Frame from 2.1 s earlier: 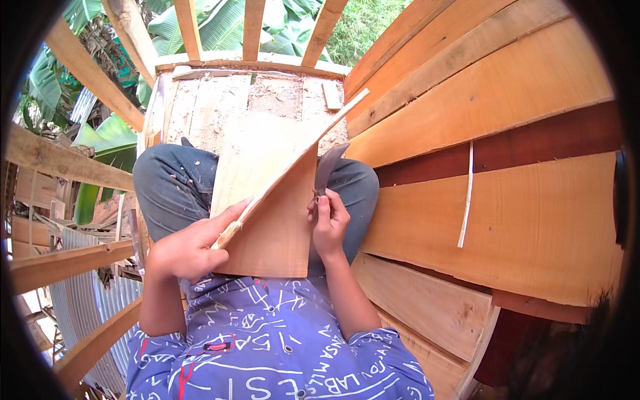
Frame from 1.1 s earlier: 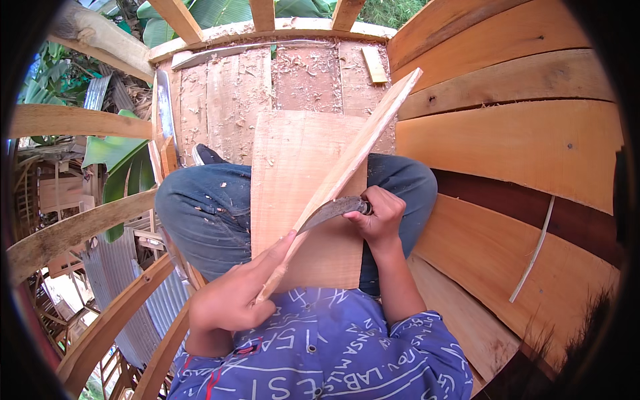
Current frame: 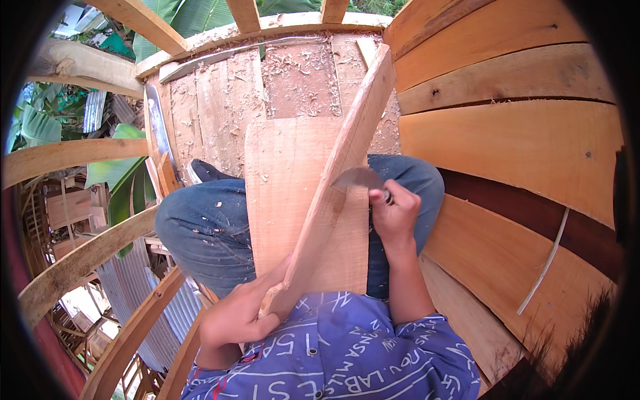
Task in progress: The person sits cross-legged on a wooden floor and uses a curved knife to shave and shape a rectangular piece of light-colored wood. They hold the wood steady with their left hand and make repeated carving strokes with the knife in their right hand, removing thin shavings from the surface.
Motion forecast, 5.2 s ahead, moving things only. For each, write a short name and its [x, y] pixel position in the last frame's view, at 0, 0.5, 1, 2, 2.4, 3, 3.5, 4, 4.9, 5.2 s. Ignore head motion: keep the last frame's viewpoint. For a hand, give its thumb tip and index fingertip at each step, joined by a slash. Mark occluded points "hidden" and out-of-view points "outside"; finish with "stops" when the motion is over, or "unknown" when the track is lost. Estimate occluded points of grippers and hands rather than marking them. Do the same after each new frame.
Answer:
curved knife: [367, 181] [342, 229] [354, 218] [350, 221] [409, 155] [342, 232] [343, 223] [431, 156] [336, 227] [338, 226]
long notched wooden plank: [335, 185] [342, 189] [342, 194] [335, 192] [333, 194] [324, 194] [325, 198] [327, 205] [325, 207] [313, 207]
left hand: [272, 317]/[290, 256] [284, 327]/[293, 266] [296, 331]/[299, 268] [294, 334]/[296, 274] [294, 337]/[295, 279] [286, 335]/[279, 275] stops
right hand: [360, 192]/[386, 202] [338, 240]/[376, 235] [351, 229]/[393, 225] [347, 230]/[388, 229] [399, 168]/[412, 192] [342, 248]/[366, 243] [344, 237]/[380, 237] [422, 170]/[436, 195] [341, 240]/[377, 240] [342, 237]/[374, 238]

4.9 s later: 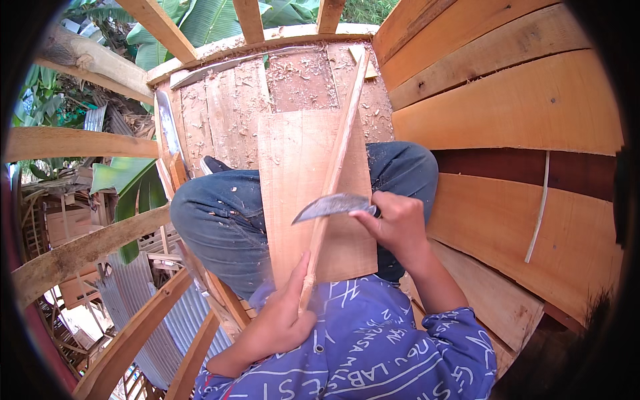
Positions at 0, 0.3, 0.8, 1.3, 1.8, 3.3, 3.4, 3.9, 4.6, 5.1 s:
curved knife: [342, 203] [344, 202] [385, 131] [341, 129] [360, 157] [360, 165] [367, 153] [351, 166] stops
long notched wooden plank: [332, 182] [321, 182] [324, 175] [327, 182] [331, 187] [331, 190] [331, 191] [324, 190] stops
wide flat wooden board: [316, 195] [316, 195] [316, 195] [316, 195] [304, 183] [313, 203] stops
left hand: [305, 309]/[300, 249] [301, 310]/[297, 249] [303, 305]/[304, 248] [289, 275]/[296, 233] [269, 140]/[245, 122] [338, 241]/[327, 170] [338, 242]/[328, 170] [333, 240]/[322, 175] [330, 235]/[319, 175] [329, 236]/[320, 175]
right hand: [348, 213]/[381, 214] [349, 211]/[378, 212] [388, 147]/[386, 163] [319, 169]/[338, 150] [332, 171]/[341, 150] [368, 185]/[378, 193] [371, 181]/[381, 189] [362, 176]/[373, 184] [350, 184]/[368, 188] [349, 183]/[363, 187]

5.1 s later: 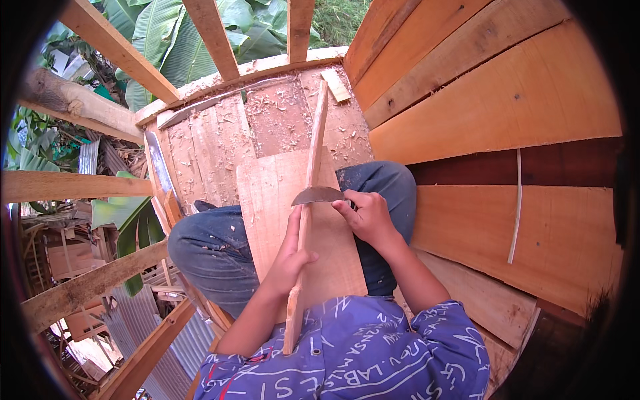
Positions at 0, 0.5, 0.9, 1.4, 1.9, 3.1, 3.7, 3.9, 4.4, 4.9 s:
curved knife: [327, 194] [318, 203] [337, 163] [319, 202] [327, 196] [339, 188] [328, 198] [334, 186] stops
right hand: [329, 208]/[345, 210] [334, 200]/[347, 205] [337, 194]/[345, 202] [328, 210]/[354, 212] [330, 214]/[360, 212] [340, 203]/[360, 207] [334, 211]/[350, 212] [335, 204]/[350, 208] [338, 205]/[351, 209] [339, 208]/[350, 213]

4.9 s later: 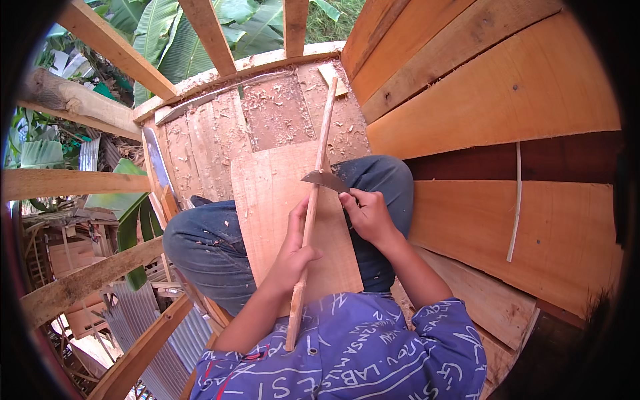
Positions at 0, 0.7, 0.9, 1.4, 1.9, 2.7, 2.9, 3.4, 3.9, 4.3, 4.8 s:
curved knife: [333, 183] [330, 184] [329, 186] [320, 195] [326, 181] [363, 147] [316, 196] [317, 192] [316, 196] [315, 191] [315, 188]
left hand: [318, 257]/[309, 198] [316, 255]/[306, 197] [312, 255]/[303, 197] [308, 255]/[299, 202] [310, 255]/[300, 200] [311, 255]/[299, 199] [311, 255]/[297, 200] [310, 254]/[301, 200] [304, 251]/[291, 205] [305, 253]/[295, 204] [306, 254]/[298, 203]
right hand: [334, 203]/[346, 208] [342, 207]/[337, 213] [352, 217]/[335, 212] [339, 225]/[327, 220] [346, 210]/[337, 213] [359, 187]/[349, 192] [346, 210]/[338, 216] [335, 216]/[332, 221] [317, 205]/[343, 208] [314, 199]/[346, 203] [313, 196]/[345, 201]

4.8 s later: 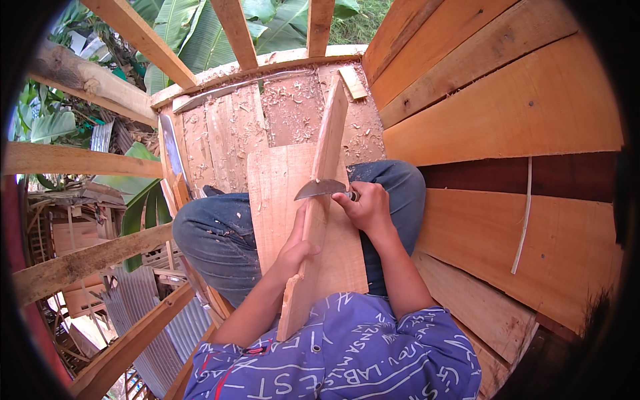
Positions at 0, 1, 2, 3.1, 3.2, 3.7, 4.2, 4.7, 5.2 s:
curved knife: [329, 187] [327, 184] [326, 177] [323, 174] [322, 175] [325, 189] [328, 180] [326, 184] [324, 192]
left hand: [316, 252]/[311, 201] [315, 251]/[309, 202] [315, 252]/[308, 205] [305, 247]/[300, 201] [304, 246]/[301, 199] [303, 244]/[307, 193] [304, 249]/[311, 197] [304, 250]/[308, 204] [309, 253]/[314, 206]
right hand: [327, 195]/[357, 203] [325, 192]/[357, 202] [326, 186]/[355, 198] [325, 186]/[350, 198] [330, 191]/[347, 200] [352, 210]/[340, 210] [351, 208]/[339, 211] [344, 215]/[336, 206] [346, 220]/[336, 220]

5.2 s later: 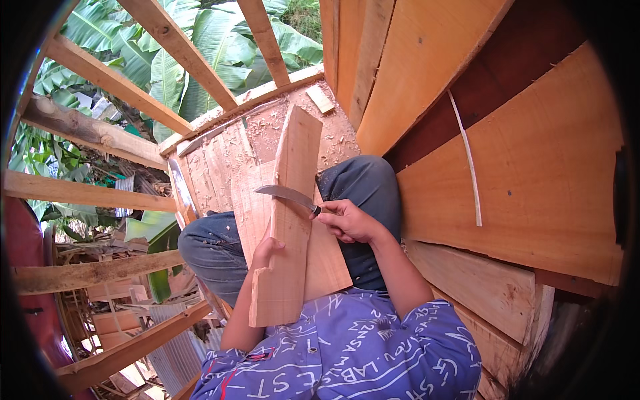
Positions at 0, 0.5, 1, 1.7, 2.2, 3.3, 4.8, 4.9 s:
curved knife: [294, 196] [296, 187] [289, 209] [322, 162] [297, 205] [308, 194] [315, 202] [316, 199]
long notched wooden plank: [290, 216] [291, 214] [292, 219] [296, 219] [295, 219] [300, 222] [306, 223] [307, 223]
left hand: [281, 247]/[290, 210] [281, 247]/[289, 214] [283, 251]/[289, 216] [283, 251]/[290, 214] [284, 250]/[290, 212] [290, 250]/[289, 213] [299, 255]/[295, 214] [301, 255]/[295, 214]
right hand: [318, 217]/[311, 219] [318, 209]/[311, 214] [318, 220]/[314, 227] [327, 197]/[319, 206] [317, 219]/[323, 228] [315, 206]/[348, 212] [322, 211]/[356, 214] [324, 205]/[358, 209]

